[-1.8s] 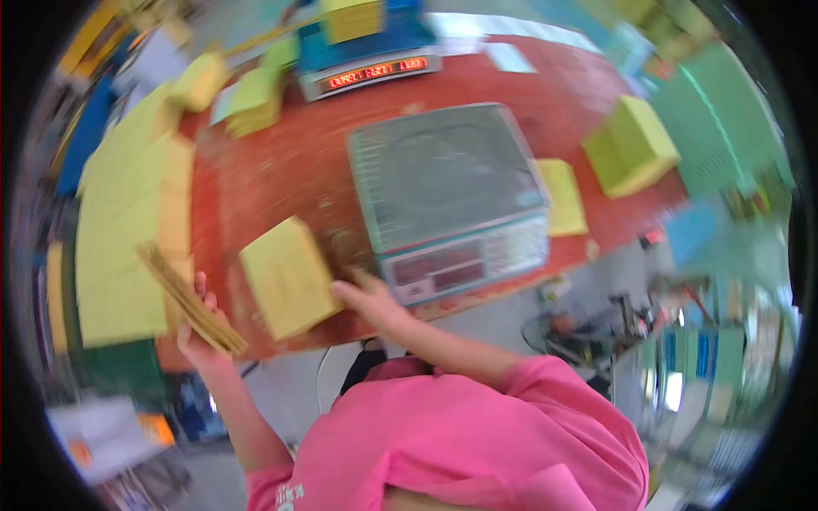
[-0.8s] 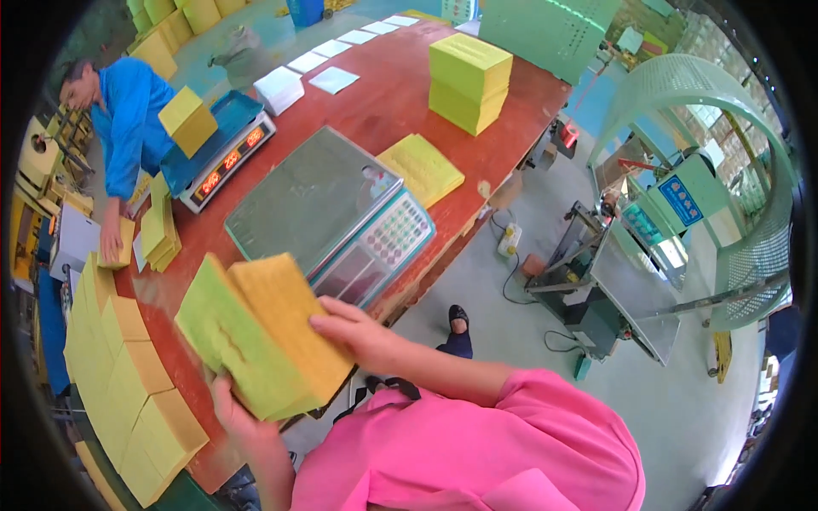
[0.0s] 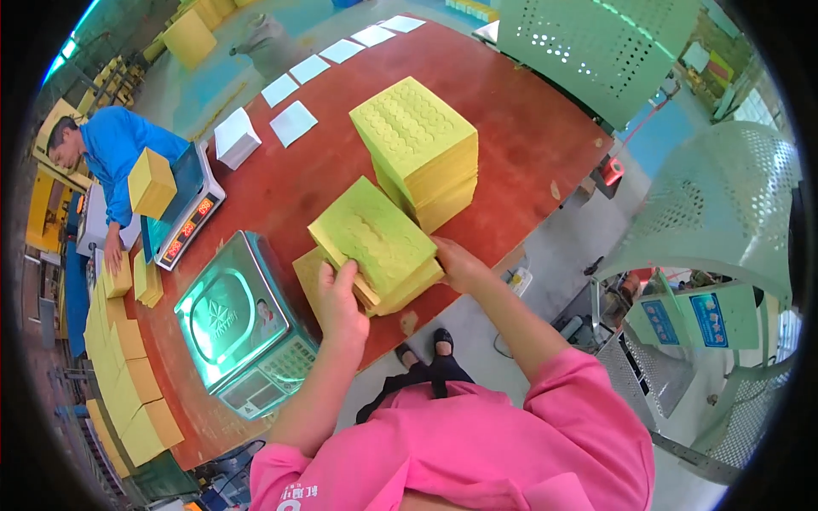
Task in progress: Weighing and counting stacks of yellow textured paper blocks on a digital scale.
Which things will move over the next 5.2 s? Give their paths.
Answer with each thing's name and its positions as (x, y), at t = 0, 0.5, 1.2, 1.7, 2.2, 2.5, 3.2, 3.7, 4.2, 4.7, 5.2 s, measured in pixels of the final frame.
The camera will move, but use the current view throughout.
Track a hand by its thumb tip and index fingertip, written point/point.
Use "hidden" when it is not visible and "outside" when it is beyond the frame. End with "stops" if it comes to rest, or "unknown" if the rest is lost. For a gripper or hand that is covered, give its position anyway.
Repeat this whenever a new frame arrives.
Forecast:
thin bundle of yellow paper: (371, 236) (363, 223) (376, 241) (387, 244) (390, 248) (386, 252) (381, 247) (449, 222) (400, 254) (403, 253) (405, 275)
yellow paper block with torn top: (409, 284) (398, 274) (431, 260) (425, 177) (425, 177) (425, 177) (425, 177) (466, 169) (468, 192) (459, 195) (459, 195)
tall yellow paper stack: (418, 151) (418, 151) (418, 151) (442, 112) (460, 71) (477, 39) (476, 31) stops
left hand: (354, 262)/(348, 247) (343, 246)/(338, 233) (362, 265)/(357, 253) (367, 269)/(363, 256) (368, 274)/(363, 258) (369, 278)/(363, 260) (357, 270)/(358, 250) (429, 240)/(436, 216) (387, 269)/(385, 250) (388, 270)/(357, 246) (384, 285)/(379, 268)
right hand: (425, 282)/(412, 240) (417, 231)/(405, 237) (427, 244)/(418, 240) (414, 209)/(412, 178) (425, 137)/(435, 110) (458, 94)/(459, 72) (446, 117)/(450, 100) (504, 201)/(502, 184) (513, 192)/(505, 175) (514, 196)/(518, 160) (451, 279)/(432, 261)

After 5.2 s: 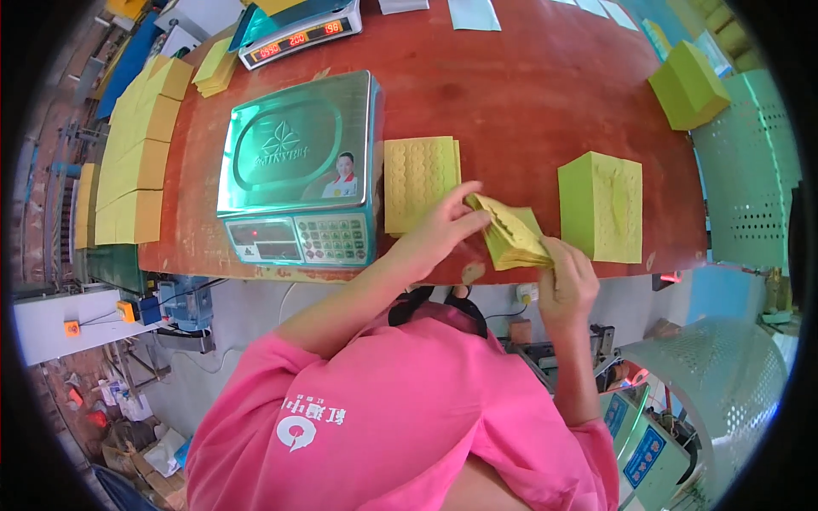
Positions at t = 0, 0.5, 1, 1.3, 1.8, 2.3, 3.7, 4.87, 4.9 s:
thin bundle of yellow paper: (511, 233) (540, 240) (466, 224) (466, 216) (480, 271) (455, 238) (465, 193) (564, 272) (561, 270)
flat pile of yellow paper: (421, 180) (431, 184) (431, 205) (447, 217) (487, 259) (462, 202) (467, 171) (466, 166) (465, 163)
left hand: (487, 227)/(485, 204) (443, 220)/(432, 182) (410, 221)/(425, 216) (439, 226)/(427, 209) (449, 280)/(445, 264) (436, 255)/(439, 213) (439, 203)/(438, 174) (445, 185)/(451, 159) (446, 182)/(452, 159)
right hand: (548, 269)/(550, 243) (574, 259)/(578, 229) (488, 198)/(467, 175) (486, 190)/(475, 163) (510, 312)/(520, 294) (487, 282)/(495, 254) (511, 224)/(518, 185) (616, 278)/(624, 257) (620, 272)/(626, 248)

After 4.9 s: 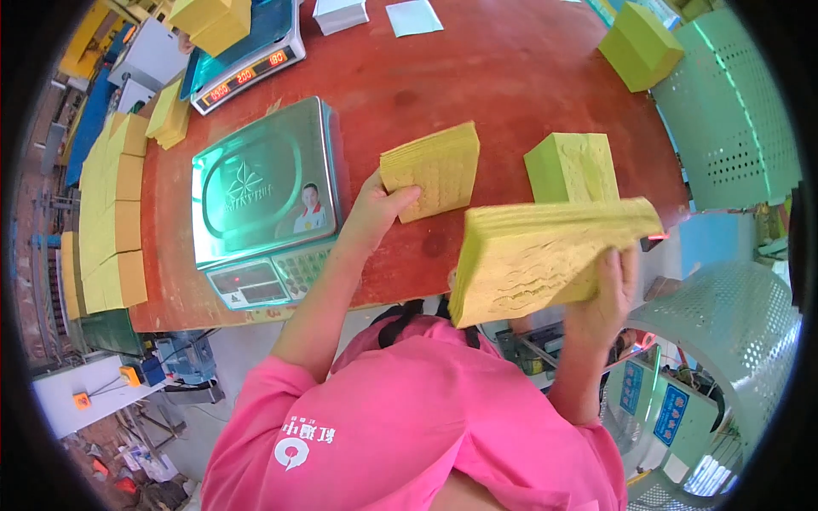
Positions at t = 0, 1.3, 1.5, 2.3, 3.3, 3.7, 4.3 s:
thin bundle of yellow paper: (547, 259) (444, 203) (460, 236) (443, 225) (431, 205) (421, 217) (419, 225)
flat pile of yellow paper: (432, 171) (430, 179) (458, 219) (442, 215) (430, 192) (421, 217) (419, 225)
left hand: (416, 194)/(418, 170) (416, 222)/(411, 191) (427, 243)/(436, 204) (416, 243)/(400, 196) (394, 232)/(396, 208) (389, 246)/(396, 218) (394, 254)/(377, 219)
right hand: (606, 249)/(608, 224) (477, 265)/(484, 238) (480, 241)/(506, 186) (460, 242)/(483, 189) (453, 232)/(472, 190) (444, 222)/(457, 192) (501, 220)/(528, 172)

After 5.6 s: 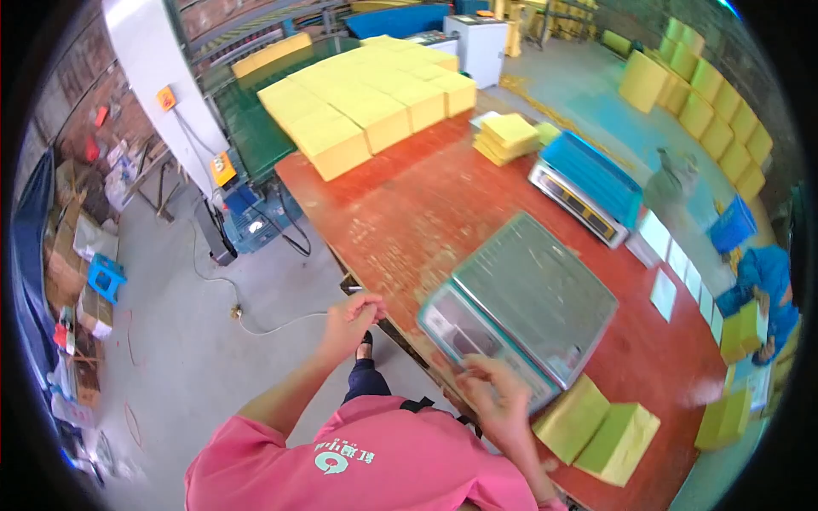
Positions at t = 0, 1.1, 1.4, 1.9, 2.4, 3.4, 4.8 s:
yellow paper block: (335, 146) (342, 171) (369, 213) (382, 264) (359, 265) (584, 287) (564, 299)
left hand: (373, 307)/(382, 302) (339, 172)/(348, 149) (356, 238)/(376, 203) (355, 249)/(380, 218) (339, 258)/(353, 226) (567, 279)/(573, 283) (381, 130)/(376, 115)
right hand: (472, 381)/(472, 363) (346, 249)/(349, 246) (340, 293)/(338, 288) (347, 299)/(350, 288) (347, 299)/(349, 283) (602, 320)/(617, 305) (368, 222)/(376, 212)

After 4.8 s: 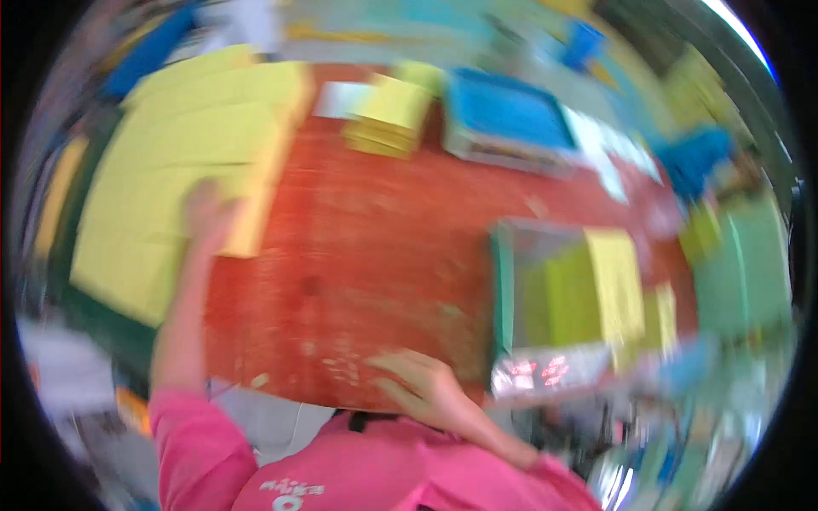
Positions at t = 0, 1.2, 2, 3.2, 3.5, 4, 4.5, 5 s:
yellow paper block: (585, 289) (585, 289) (585, 289) (585, 289) (585, 289) (585, 289) (582, 325) (608, 340)
yellow paper block: (236, 211) (440, 422) (404, 425) (686, 304) (681, 303) (673, 296) (648, 269) (656, 295)
left hand: (237, 205)/(215, 188) (363, 425)/(328, 386) (374, 438)/(366, 415) (673, 261)/(624, 232) (669, 263)/(620, 237) (656, 256)/(608, 233) (595, 240)/(581, 238) (379, 399)/(393, 391)
right hand: (383, 384)/(376, 364) (431, 393)/(433, 358) (436, 405)/(438, 380) (648, 259)/(632, 255) (642, 263)/(627, 258) (638, 264)/(623, 257) (642, 255)/(616, 233) (598, 393)/(587, 390)

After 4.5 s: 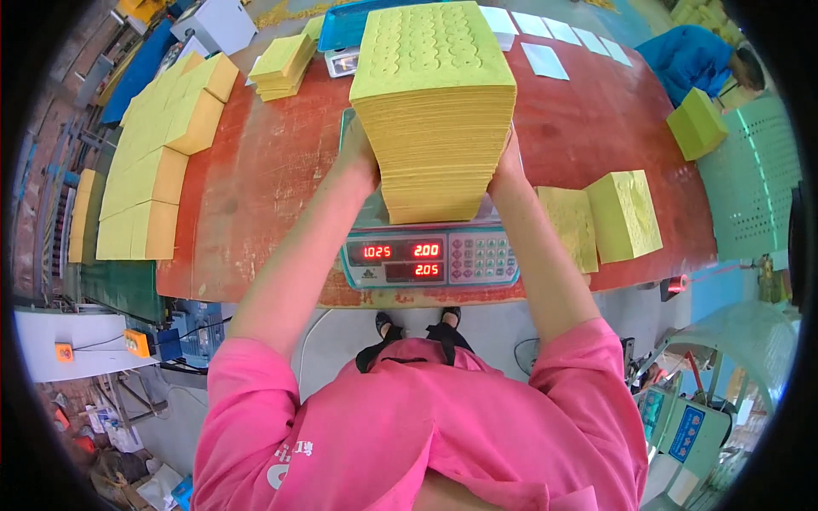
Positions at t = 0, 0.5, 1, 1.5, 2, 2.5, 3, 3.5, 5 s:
yellow paper block: (433, 83) (441, 103) stops
small batch of yellow sheets: hidden hidden hidden hidden (457, 35) (448, 37) (449, 41) (558, 267) (634, 210)
left hand: (381, 86)/(409, 98) (262, 291)/(282, 288) (313, 341)/(320, 340) (323, 317)/(330, 314) (438, 137)/(445, 85) (415, 107)/(429, 67) (408, 74)/(427, 48) (506, 353)/(533, 325) (499, 330)/(501, 309)
right hand: (495, 89)/(468, 82) (515, 294)/(500, 289) (421, 322)/(410, 319) (405, 331)/(396, 330) (491, 324)/(480, 323) (503, 318)/(491, 318) (491, 317)/(478, 318) (554, 304)/(543, 261) (655, 218)/(647, 200)

